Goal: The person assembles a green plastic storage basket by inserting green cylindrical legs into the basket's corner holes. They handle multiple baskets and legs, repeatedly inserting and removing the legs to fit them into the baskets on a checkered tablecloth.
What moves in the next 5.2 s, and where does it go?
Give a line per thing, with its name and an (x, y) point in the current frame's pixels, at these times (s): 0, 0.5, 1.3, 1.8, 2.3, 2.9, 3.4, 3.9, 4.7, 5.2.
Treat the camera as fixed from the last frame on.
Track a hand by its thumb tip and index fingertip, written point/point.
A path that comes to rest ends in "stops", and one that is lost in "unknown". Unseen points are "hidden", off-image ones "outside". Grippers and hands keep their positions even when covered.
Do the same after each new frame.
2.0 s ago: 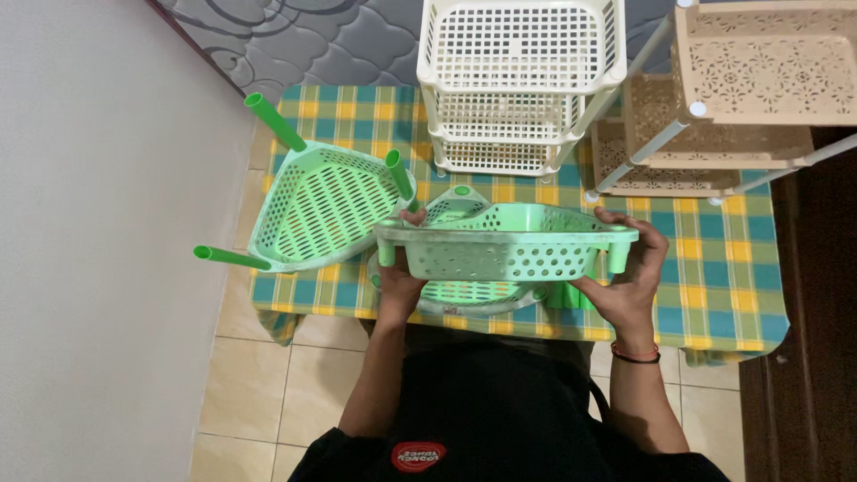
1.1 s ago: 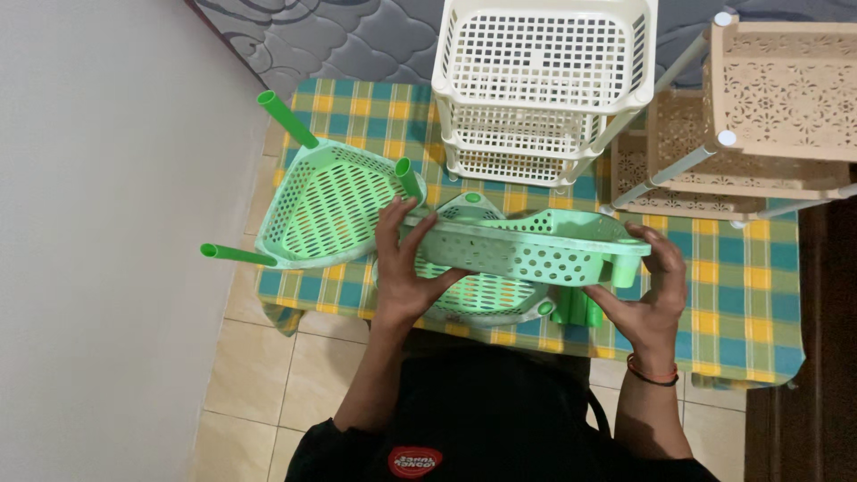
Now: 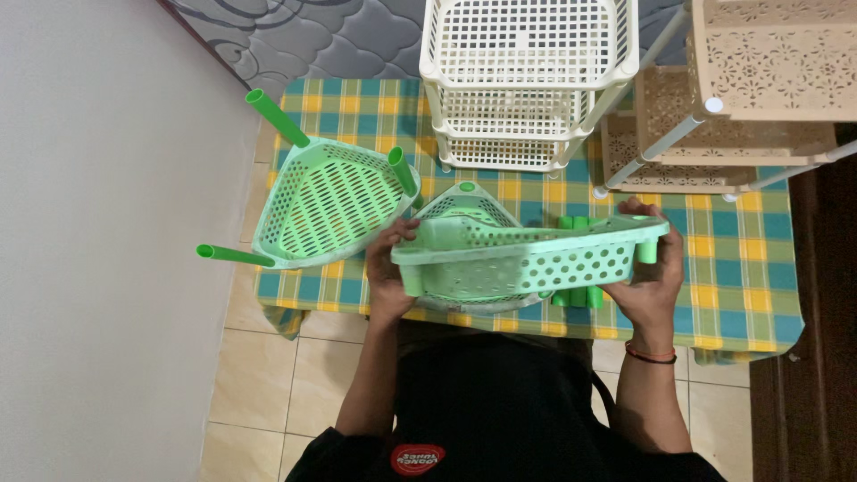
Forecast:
green triangular basket: (525, 257) (518, 257) (517, 249) (503, 246) (507, 234) (505, 242) (508, 237) (511, 253) (555, 254) (566, 262)
left hand: (438, 272)/(399, 237) (451, 284)/(398, 221) (474, 281)/(440, 240) (448, 274)/(418, 221) (417, 260)/(400, 227) (418, 251)/(401, 228) (420, 257)/(394, 227) (370, 266)/(407, 229) (446, 292)/(451, 256) (477, 269)/(454, 221)
right hand: (585, 276)/(648, 210) (585, 279)/(635, 227) (555, 274)/(617, 218) (585, 264)/(658, 204) (601, 254)/(648, 206) (605, 240)/(625, 210) (611, 248)/(636, 210) (684, 260)/(641, 213) (667, 259)/(681, 243) (664, 215)/(674, 212)

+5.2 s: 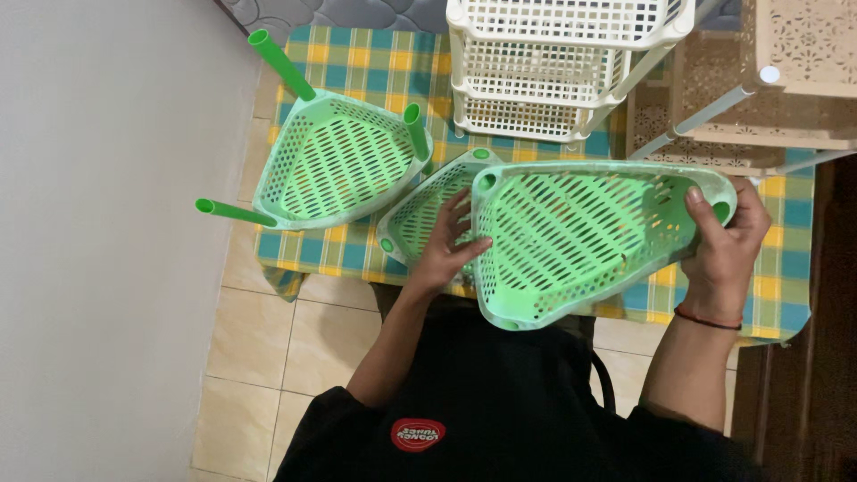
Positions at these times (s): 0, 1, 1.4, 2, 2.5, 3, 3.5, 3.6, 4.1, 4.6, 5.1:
green triangular basket: (583, 238) (491, 242) (491, 220) (473, 223) (472, 220) (469, 221) (463, 229) (464, 227) (455, 228) (434, 238) (399, 243)
left hand: (489, 241)/(467, 191) (454, 192)/(457, 165) (414, 229)/(406, 200) (393, 226)/(390, 214) (392, 220)/(390, 210) (395, 225)/(384, 213) (377, 229)/(381, 222) (371, 230)/(381, 223) (372, 240)/(379, 227) (371, 229)/(359, 214) (403, 180)/(393, 156)
right hand: (692, 193)/(702, 190) (591, 236)/(605, 227) (590, 242)/(602, 234) (565, 238)/(576, 232) (567, 234)/(576, 228) (560, 236)/(574, 227) (561, 239)/(563, 231) (566, 236)/(567, 229) (556, 237)/(559, 222) (527, 219)/(538, 191) (420, 152)/(416, 115)

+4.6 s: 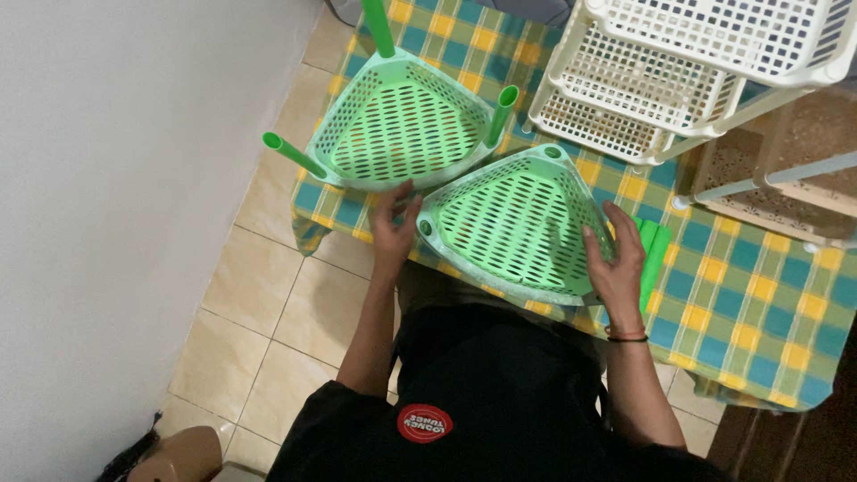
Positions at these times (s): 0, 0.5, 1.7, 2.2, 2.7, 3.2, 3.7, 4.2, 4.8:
green triangular basket: (520, 228) (503, 220) stops
green triangular basket with legs: (402, 126) (392, 123) (365, 88) (408, 122) (414, 137) (413, 123) (400, 113) (398, 105) (430, 135)
green plastic tube leg: (378, 25) (378, 25) outside outside (471, 3) (496, 7) (472, 23) (411, 40) (316, 81)
green plastic tube leg: (295, 155) (295, 155) (242, 33) outside (333, 48) (400, 7) outside outside (532, 16)
left hand: (419, 200)/(410, 182) (464, 158)/(461, 131) (399, 137)/(400, 102) (371, 189)/(375, 161) (335, 198)/(348, 177) (302, 159)/(296, 133) (422, 161)/(424, 115) (391, 160)/(395, 128) (368, 177)/(337, 152)
right hand: (587, 230)/(606, 204) (492, 133)/(498, 94) (461, 96)/(442, 69) (496, 85)/(497, 55) (493, 103)/(489, 66) (494, 108)/(515, 63) (460, 133)/(496, 89) (472, 135)/(498, 88) (524, 110)/(525, 71)

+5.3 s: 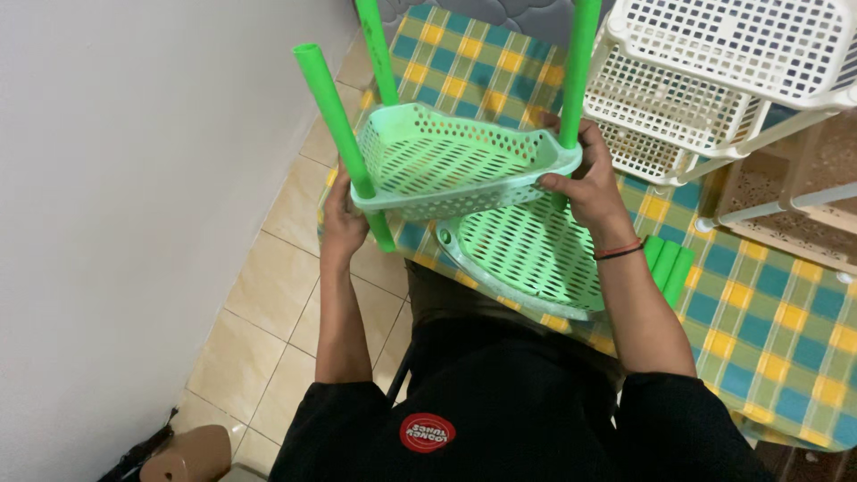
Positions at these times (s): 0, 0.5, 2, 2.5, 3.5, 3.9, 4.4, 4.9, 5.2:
green triangular basket with legs: (455, 163) (444, 126) (448, 115) stops
green plastic tube leg: (335, 120) (318, 129) (386, 151) (384, 151) (383, 143) (422, 130) (516, 185) (604, 224) (627, 221)
green plastic tube leg: (580, 71) (538, 104) (551, 101) stops
left hand: (379, 198)/(361, 159) (428, 201)/(361, 187) (438, 179)/(393, 176) (405, 178)/(368, 157) (390, 169)/(382, 156) (412, 186)/(400, 161) (458, 203)/(454, 185) (543, 220)/(540, 188) (567, 215)/(563, 183)
right hand: (540, 180)/(558, 125) (493, 204)/(536, 137) (507, 158)/(525, 109) (449, 183)/(454, 159) (388, 167)/(396, 156) (412, 170)/(418, 164) (561, 190)/(582, 160) (654, 250)/(671, 233) (682, 250)/(700, 232)

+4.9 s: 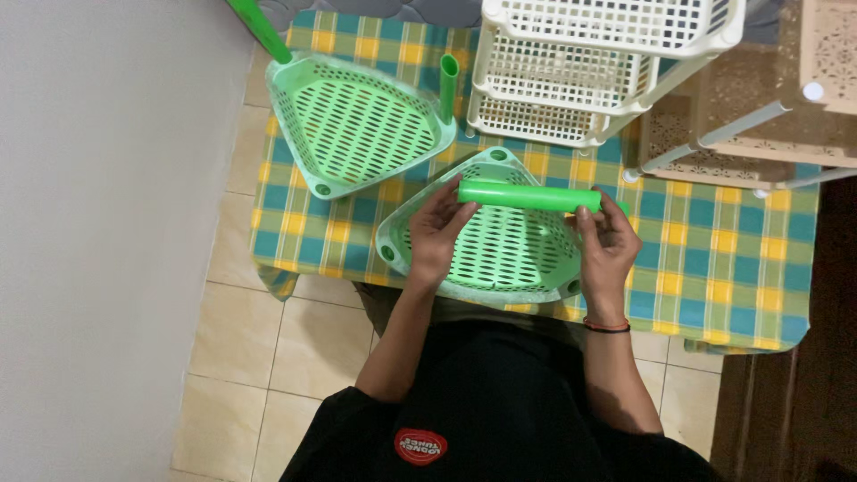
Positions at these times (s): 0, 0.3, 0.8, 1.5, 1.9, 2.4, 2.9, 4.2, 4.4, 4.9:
green plastic tube leg: (529, 197) (552, 188) (552, 186) (554, 186) (561, 183) (567, 183) (590, 191) (579, 190) (572, 194) (593, 217)
left hand: (470, 207)/(460, 175) (491, 197)/(480, 165) (495, 199)/(482, 166) (500, 195)/(484, 167) (512, 196)/(492, 161) (527, 198)/(523, 172) (575, 213)/(590, 183) (528, 206)/(524, 173) (534, 210)/(531, 174) (563, 244)/(601, 223)
right hand: (581, 210)/(594, 189) (605, 205)/(619, 183) (601, 202)/(615, 177) (597, 204)/(616, 177) (602, 205)/(617, 178) (599, 206)/(626, 173) (579, 212)/(599, 177) (614, 210)/(639, 179) (605, 214)/(631, 182) (623, 206)/(592, 181)

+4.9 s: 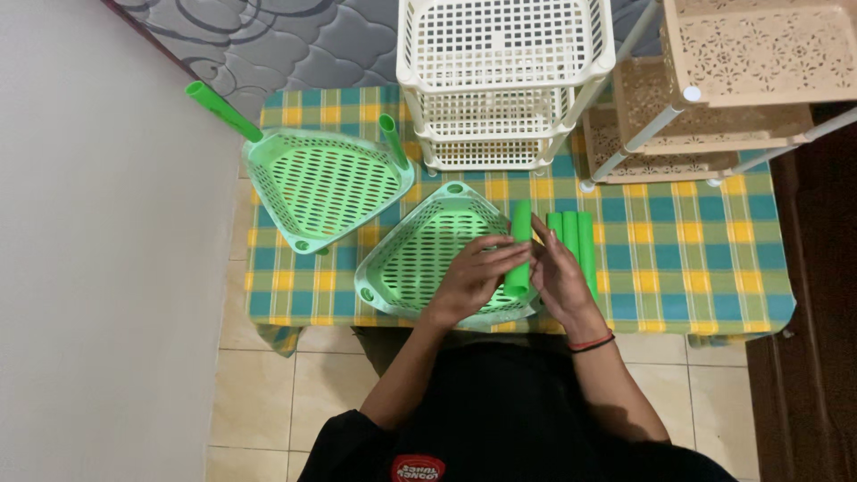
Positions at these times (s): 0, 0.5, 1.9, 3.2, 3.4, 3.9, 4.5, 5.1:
green triangular basket with legs: (324, 186) (324, 186) (324, 186) (324, 186) (324, 186) (324, 186) (306, 182) (283, 200)
green plastic tube leg: (518, 248) (521, 247) (628, 215) (602, 245) (583, 237) (528, 269) stops
green plastic tube leg: (394, 142) (394, 142) (394, 142) (394, 142) (394, 142) (394, 142) (374, 137) (279, 179)
left hand: (504, 275)/(528, 252) (498, 282)/(502, 251) (606, 273)/(606, 233) (535, 323)/(544, 275) (450, 282)/(446, 257) (359, 240)/(343, 220) (379, 205)/(376, 182) (349, 216)/(327, 205)
right hand: (551, 231)/(526, 212) (523, 253)/(531, 217) (612, 248)/(636, 219) (597, 259)/(614, 237) (555, 254)/(566, 228) (406, 212)/(402, 180) (373, 163)/(373, 141) (303, 207)/(296, 176)

